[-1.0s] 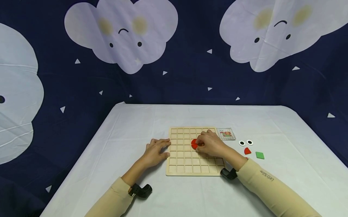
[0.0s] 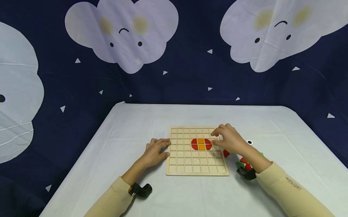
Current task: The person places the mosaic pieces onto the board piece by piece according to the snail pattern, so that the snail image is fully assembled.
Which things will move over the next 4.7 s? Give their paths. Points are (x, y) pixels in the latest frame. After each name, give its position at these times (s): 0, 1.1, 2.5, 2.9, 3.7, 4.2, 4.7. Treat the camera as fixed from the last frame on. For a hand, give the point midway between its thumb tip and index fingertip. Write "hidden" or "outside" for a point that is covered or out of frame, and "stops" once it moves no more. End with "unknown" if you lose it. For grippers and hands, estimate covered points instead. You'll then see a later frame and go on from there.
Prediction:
green square mosaic piece: (262, 154) (262, 154) (259, 153) (238, 148) (205, 151) (203, 153) (203, 154)
right hand: (212, 140) (254, 148) (261, 155) (240, 150) (207, 153) (205, 155) (205, 155)

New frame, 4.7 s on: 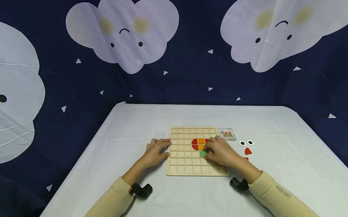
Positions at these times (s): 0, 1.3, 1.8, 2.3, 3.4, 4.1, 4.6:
red quarter-circle mosaic piece: (246, 159) (246, 159) (246, 159) (242, 159) (221, 151) (211, 152) (210, 153)
right hand: (205, 155) (242, 154) (250, 159) (245, 160) (220, 153) (210, 154) (210, 155)

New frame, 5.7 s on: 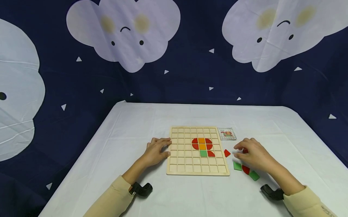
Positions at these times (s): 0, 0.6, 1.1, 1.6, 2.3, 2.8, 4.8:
green square mosaic piece: (238, 166) (238, 166) (238, 166) (234, 159) (202, 151) (196, 152) (196, 153)
right hand: (235, 153) (240, 165) (240, 168) (237, 160) (205, 152) (198, 155) (232, 156)

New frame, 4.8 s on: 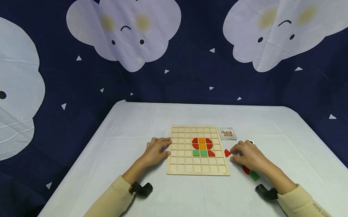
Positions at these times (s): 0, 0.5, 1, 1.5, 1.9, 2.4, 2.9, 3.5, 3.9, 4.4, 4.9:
red quarter-circle mosaic piece: (227, 153) (227, 153) (227, 152) (216, 148) (194, 151) (189, 153) stops
right hand: (232, 156) (229, 155) (231, 153) (219, 150) (197, 153) (191, 155) (192, 154) (216, 150) (240, 161) (254, 174) (255, 177)

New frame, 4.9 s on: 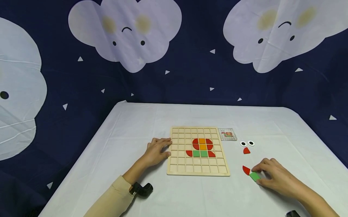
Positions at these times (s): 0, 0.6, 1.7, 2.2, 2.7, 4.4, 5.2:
green square mosaic piece: (255, 176) (252, 168) (190, 146) stops
right hand: (255, 178) (253, 170) (191, 147) (190, 147) (190, 148) (250, 168) (244, 168)

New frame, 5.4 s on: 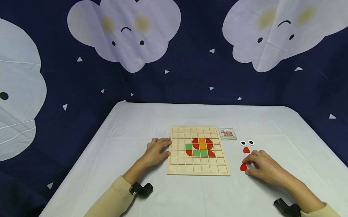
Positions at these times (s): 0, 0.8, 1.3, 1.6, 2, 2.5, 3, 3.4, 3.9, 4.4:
red quarter-circle mosaic piece: (244, 167) (240, 166) (222, 150) (201, 141) (190, 138) (188, 139) stops
right hand: (245, 169) (241, 167) (222, 151) (201, 142) (189, 140) (187, 141) (187, 142) (191, 139) (219, 140) (242, 147)

